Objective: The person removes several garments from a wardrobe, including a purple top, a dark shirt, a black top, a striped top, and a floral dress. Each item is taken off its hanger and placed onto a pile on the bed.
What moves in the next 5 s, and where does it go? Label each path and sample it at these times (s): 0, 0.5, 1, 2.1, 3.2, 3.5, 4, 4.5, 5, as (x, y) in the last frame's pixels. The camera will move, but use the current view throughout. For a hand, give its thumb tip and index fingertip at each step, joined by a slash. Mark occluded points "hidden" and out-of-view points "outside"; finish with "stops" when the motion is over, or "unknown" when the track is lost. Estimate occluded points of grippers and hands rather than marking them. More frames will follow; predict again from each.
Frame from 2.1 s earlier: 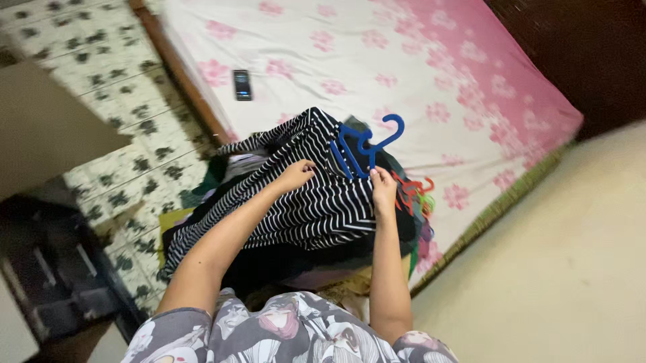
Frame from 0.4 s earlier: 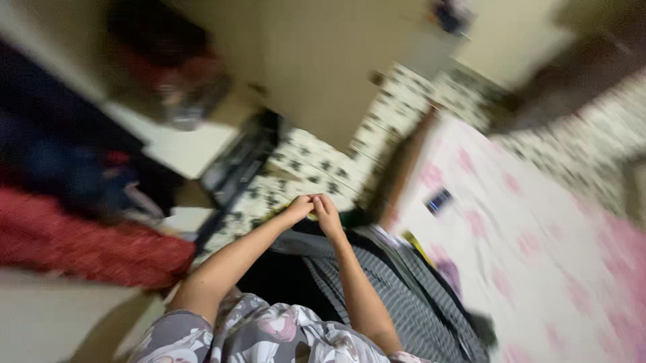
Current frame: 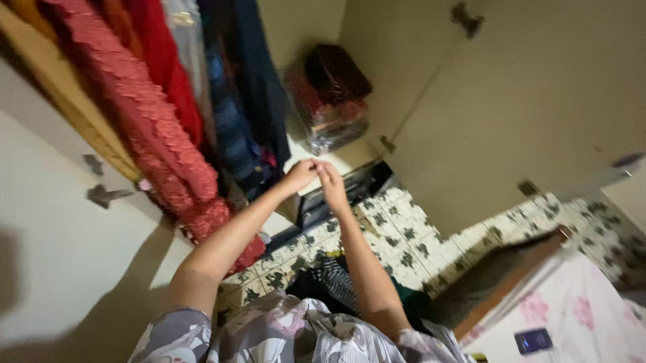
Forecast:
black and purple top on green hanger: hidden (243, 68) hidden outside (268, 102) (265, 126) (261, 65) (283, 87) (316, 176)
right hand: (320, 167)/(315, 163) outside unknown

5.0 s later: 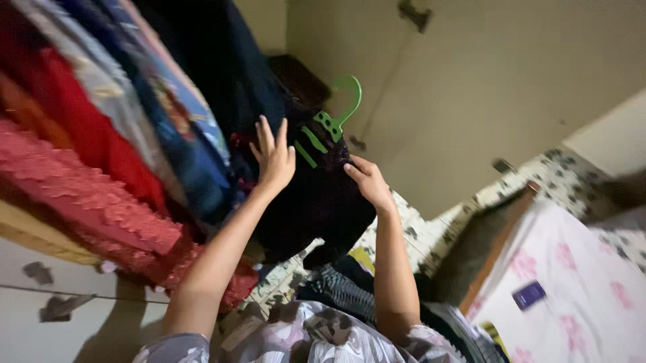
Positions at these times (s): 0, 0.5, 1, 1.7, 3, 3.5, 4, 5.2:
black and purple top on green hanger: (318, 202) (386, 270) (407, 280) (399, 294) outside outside outside outside
left hand: (293, 147)/(284, 116) (403, 213)/(391, 203) (442, 222)/(424, 215) (439, 213)/(436, 195) (502, 247)/(498, 229) (558, 346)/(558, 331) outside outside
right hand: (345, 167)/(342, 158) (465, 240)/(473, 229) (474, 250)/(485, 253) (476, 248)/(482, 245) outside outside outside outside

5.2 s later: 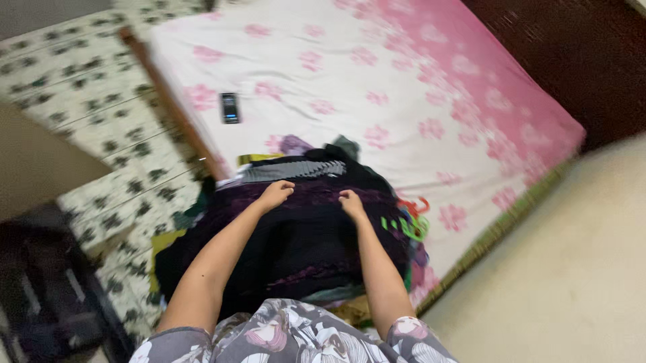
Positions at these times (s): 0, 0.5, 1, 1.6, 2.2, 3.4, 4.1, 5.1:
left hand: (295, 188)/(296, 184) (129, 251)/(130, 242) outside unknown
right hand: (335, 192)/(336, 186) (162, 235)/(157, 232) outside unknown

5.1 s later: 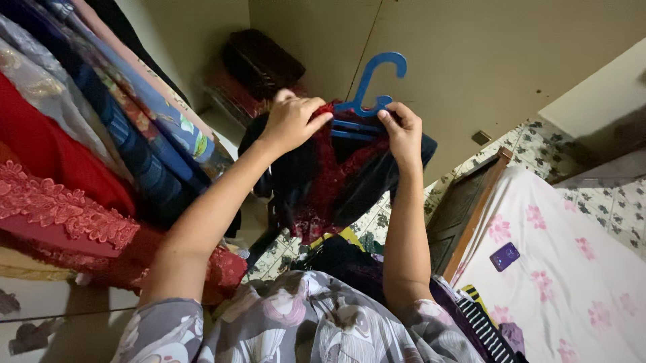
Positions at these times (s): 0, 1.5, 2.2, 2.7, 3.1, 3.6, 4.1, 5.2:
navy top with red lace on blue hanger: (328, 176) (338, 183) (386, 197) (408, 271) (475, 338) outside (292, 197) (292, 197)
left hand: (328, 110)/(321, 99) (321, 132)/(319, 126) (344, 155)/(335, 139) (423, 217)/(430, 205) (479, 315)/(488, 309) outside (478, 319)/(482, 320) (202, 74)/(205, 66)
right hand: (380, 112)/(385, 111) (398, 103)/(390, 108) (472, 176)/(466, 187) (463, 251)/(454, 250) (503, 351)/(493, 347) outside (489, 327)/(486, 320) (217, 81)/(213, 83)

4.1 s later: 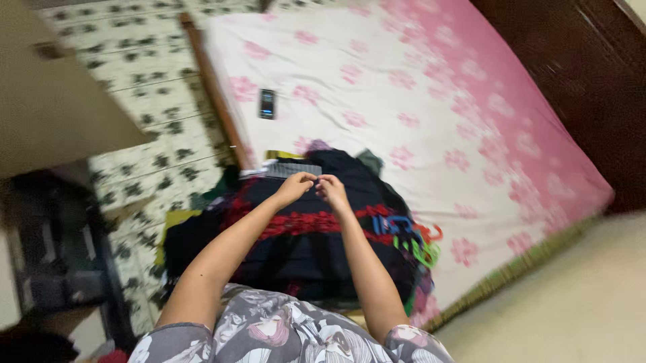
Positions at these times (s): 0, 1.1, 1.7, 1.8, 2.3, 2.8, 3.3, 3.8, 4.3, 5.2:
left hand: (313, 182)/(316, 178) outside unknown
right hand: (321, 179)/(317, 176) outside unknown

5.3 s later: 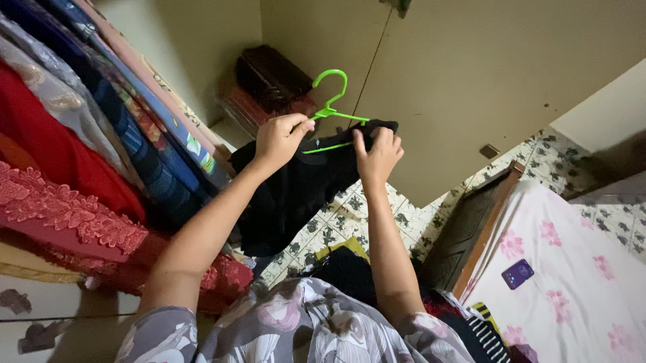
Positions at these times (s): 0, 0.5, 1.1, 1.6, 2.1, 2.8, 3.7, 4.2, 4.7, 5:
black top on thin green hanger: (298, 192) (308, 196) (334, 185) (351, 200) (364, 205) (383, 217) (400, 249) (403, 242) (440, 325) outside
left hand: (311, 122)/(309, 125) (318, 151)/(316, 148) (353, 123)/(349, 121) (371, 134)/(368, 134) (386, 148)/(384, 146) (414, 165)/(420, 157) (458, 178)/(451, 177) (465, 204)/(458, 205) outside outside
right hand: (359, 135)/(374, 136) (389, 136)/(388, 142) (446, 116)/(442, 125) (460, 133)/(456, 138) (455, 151)/(458, 150) (426, 145)/(419, 145) (496, 191)/(503, 186) (468, 238)/(476, 228) (543, 355)/(538, 350) outside

